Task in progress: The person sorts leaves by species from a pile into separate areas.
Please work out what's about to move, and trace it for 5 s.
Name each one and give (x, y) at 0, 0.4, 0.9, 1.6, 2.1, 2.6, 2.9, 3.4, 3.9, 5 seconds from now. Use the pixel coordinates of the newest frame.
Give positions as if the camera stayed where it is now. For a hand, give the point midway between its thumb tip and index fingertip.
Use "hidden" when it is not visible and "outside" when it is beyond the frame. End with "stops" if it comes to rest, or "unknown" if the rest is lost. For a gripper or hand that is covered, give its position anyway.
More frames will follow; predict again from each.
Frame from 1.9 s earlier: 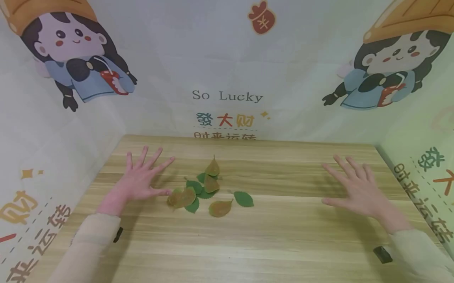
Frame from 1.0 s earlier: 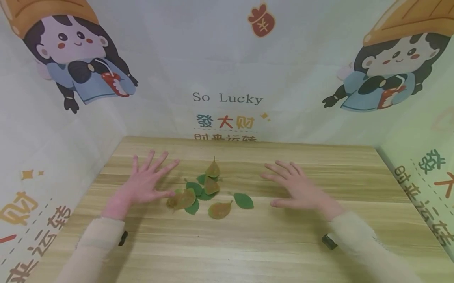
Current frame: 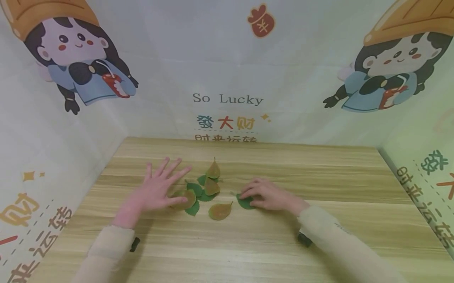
green leaf: (245, 202) (263, 190) (284, 177) (301, 168) stops
green leaf: (204, 181) (204, 181) hidden hidden hidden (216, 181) (220, 180) (241, 173) (268, 169) (277, 168)
yellow-brown leaf: (211, 187) (211, 187) (211, 187) (211, 187) (211, 187) (216, 187) (220, 188) (225, 190) stops
left hand: (187, 180) (206, 178) (226, 176) (218, 174) (216, 174) (219, 175) (224, 168) (240, 159) (258, 156) (267, 162)
right hand: (239, 197) (254, 187) (275, 174) (294, 167) stops

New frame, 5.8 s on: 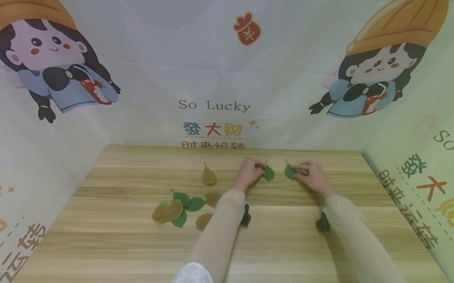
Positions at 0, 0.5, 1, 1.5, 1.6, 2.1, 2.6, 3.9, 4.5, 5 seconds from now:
left hand: (257, 168) (257, 167) (257, 166) (245, 149) (239, 148) (206, 159) (174, 181) (178, 184) (181, 188) (183, 182)
right hand: (283, 169) (269, 170) (265, 175) stops

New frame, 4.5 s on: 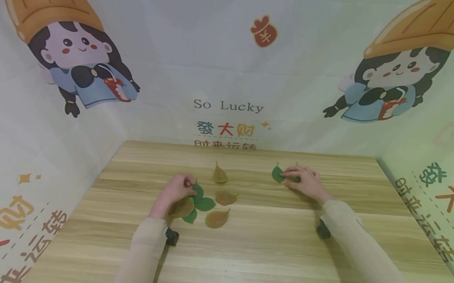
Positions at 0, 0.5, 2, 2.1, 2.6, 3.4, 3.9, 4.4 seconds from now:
green leaf: (197, 192) (198, 188) (257, 171) stops
left hand: (193, 185) (195, 179) (248, 168) stops
right hand: (274, 177) (274, 176) (274, 177) (274, 177) (274, 176) (265, 172) (263, 172) (260, 173)

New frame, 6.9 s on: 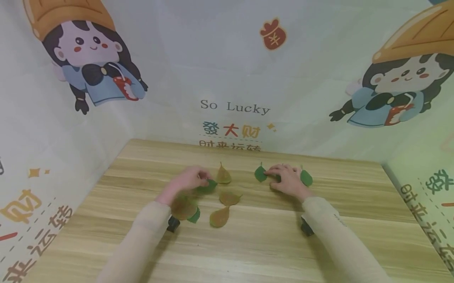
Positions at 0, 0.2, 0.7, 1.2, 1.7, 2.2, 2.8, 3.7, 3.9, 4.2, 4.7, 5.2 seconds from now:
green leaf: (207, 186) (212, 175) (227, 161) (236, 159) (241, 160) (239, 167) (240, 171) stops
left hand: (206, 179) (209, 170) (223, 157) (230, 156) (233, 158) (234, 165) (235, 170) (234, 171) (234, 171) (234, 171) (213, 161) (191, 183)
right hand: (260, 175) (260, 175) (260, 175) (260, 175) (260, 175) (260, 175) (259, 175) (243, 172) (242, 173) stops

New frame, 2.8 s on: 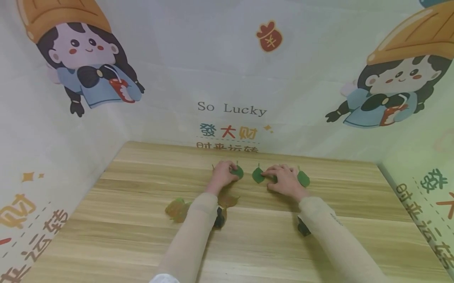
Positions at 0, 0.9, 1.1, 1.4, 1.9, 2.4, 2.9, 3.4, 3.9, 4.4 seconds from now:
yellow-brown leaf: (220, 178) (220, 178) (220, 178) (220, 178) (220, 178) (220, 178) (220, 178) (220, 178) (217, 183) (212, 198)
left hand: (232, 172) (232, 172) (232, 172) (232, 172) (210, 163) (189, 185) (183, 197) (195, 182) (209, 184) (202, 198)
right hand: (257, 176) (241, 174) (239, 174) stops

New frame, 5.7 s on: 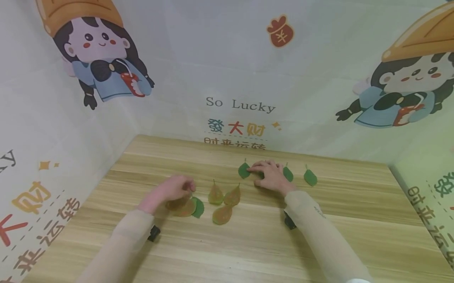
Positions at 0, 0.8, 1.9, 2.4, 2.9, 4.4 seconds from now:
green leaf: (197, 207) (207, 178) (222, 173) (224, 168) stops
left hand: (189, 189) (198, 163) (215, 169) (219, 163) stops
right hand: (244, 173) (244, 173) (244, 173) (244, 173) (244, 172) (231, 184)

